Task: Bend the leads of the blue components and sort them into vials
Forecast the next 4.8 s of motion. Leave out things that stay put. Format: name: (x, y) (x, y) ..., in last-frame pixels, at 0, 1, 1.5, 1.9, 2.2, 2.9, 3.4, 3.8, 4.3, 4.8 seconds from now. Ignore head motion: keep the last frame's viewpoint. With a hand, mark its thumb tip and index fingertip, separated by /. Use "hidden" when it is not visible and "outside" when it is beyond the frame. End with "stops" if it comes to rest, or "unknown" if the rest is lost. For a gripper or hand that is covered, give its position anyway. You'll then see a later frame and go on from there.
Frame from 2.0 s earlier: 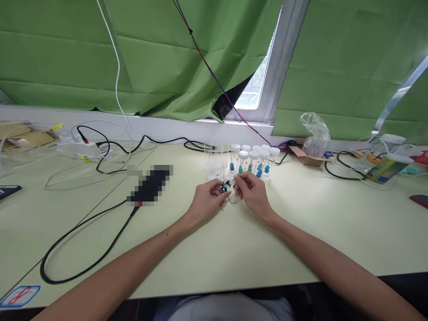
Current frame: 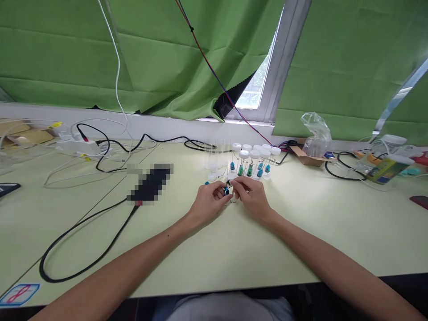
right hand: (233, 181)/(232, 190) (230, 184)/(230, 193) (231, 181)/(231, 191) (233, 178)/(228, 187) (234, 179)/(229, 186) (233, 180)/(230, 185) (232, 182)/(229, 184) (232, 183)/(226, 183) (231, 183)/(229, 184) (230, 186)/(231, 186)

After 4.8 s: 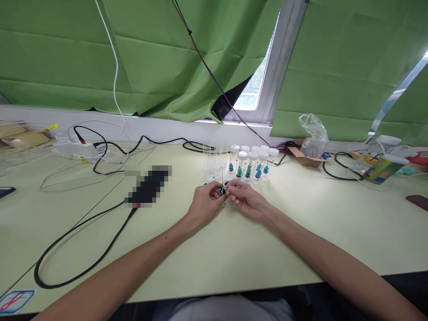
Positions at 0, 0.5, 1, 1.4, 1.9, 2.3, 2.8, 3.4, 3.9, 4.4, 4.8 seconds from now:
right hand: (229, 188)/(230, 187) (232, 182)/(230, 187) (231, 185)/(230, 189) (231, 184)/(229, 189) (230, 185)/(228, 190) (229, 185)/(229, 192) (231, 180)/(229, 192) (233, 180)/(229, 194) stops

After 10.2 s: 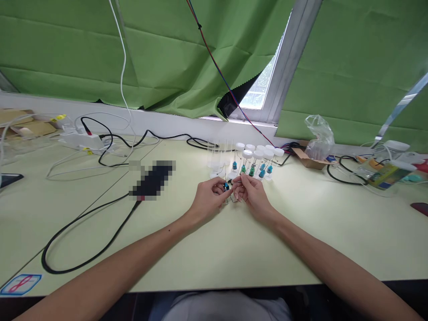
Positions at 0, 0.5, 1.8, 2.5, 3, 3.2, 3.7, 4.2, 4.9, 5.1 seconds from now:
left hand: (236, 189)/(228, 188) (235, 190)/(229, 187) (236, 185)/(236, 180) (236, 186)/(237, 182) (235, 186)/(236, 182) (234, 185)/(235, 182) (235, 184)/(234, 181) (235, 184)/(233, 180) (237, 188)/(237, 184) (238, 188)/(237, 184)
right hand: (241, 173)/(235, 182) (239, 173)/(237, 180) (245, 169)/(240, 179) (245, 169)/(240, 179) (243, 174)/(241, 176) (243, 175)/(240, 175) (243, 175)/(238, 173) (243, 174)/(238, 175) (245, 169)/(239, 179) (245, 169)/(240, 180)

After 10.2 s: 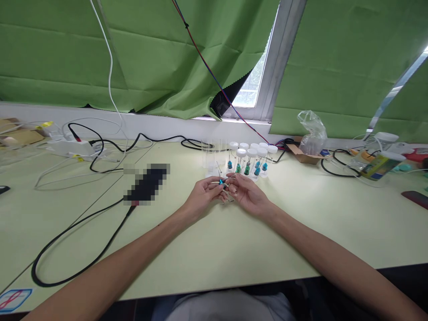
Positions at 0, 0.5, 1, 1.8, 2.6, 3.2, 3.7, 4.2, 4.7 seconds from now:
blue component with wire leads: (221, 182) (221, 182) (223, 184) (223, 184) (224, 179) (224, 178) (227, 181) stops
right hand: (235, 175)/(230, 175) (236, 173)/(231, 177) (238, 170)/(232, 179) (236, 174)/(233, 179) (239, 174)/(233, 173) (239, 174)/(233, 172) (240, 172)/(235, 175) (241, 168)/(237, 180) (242, 166)/(237, 177)

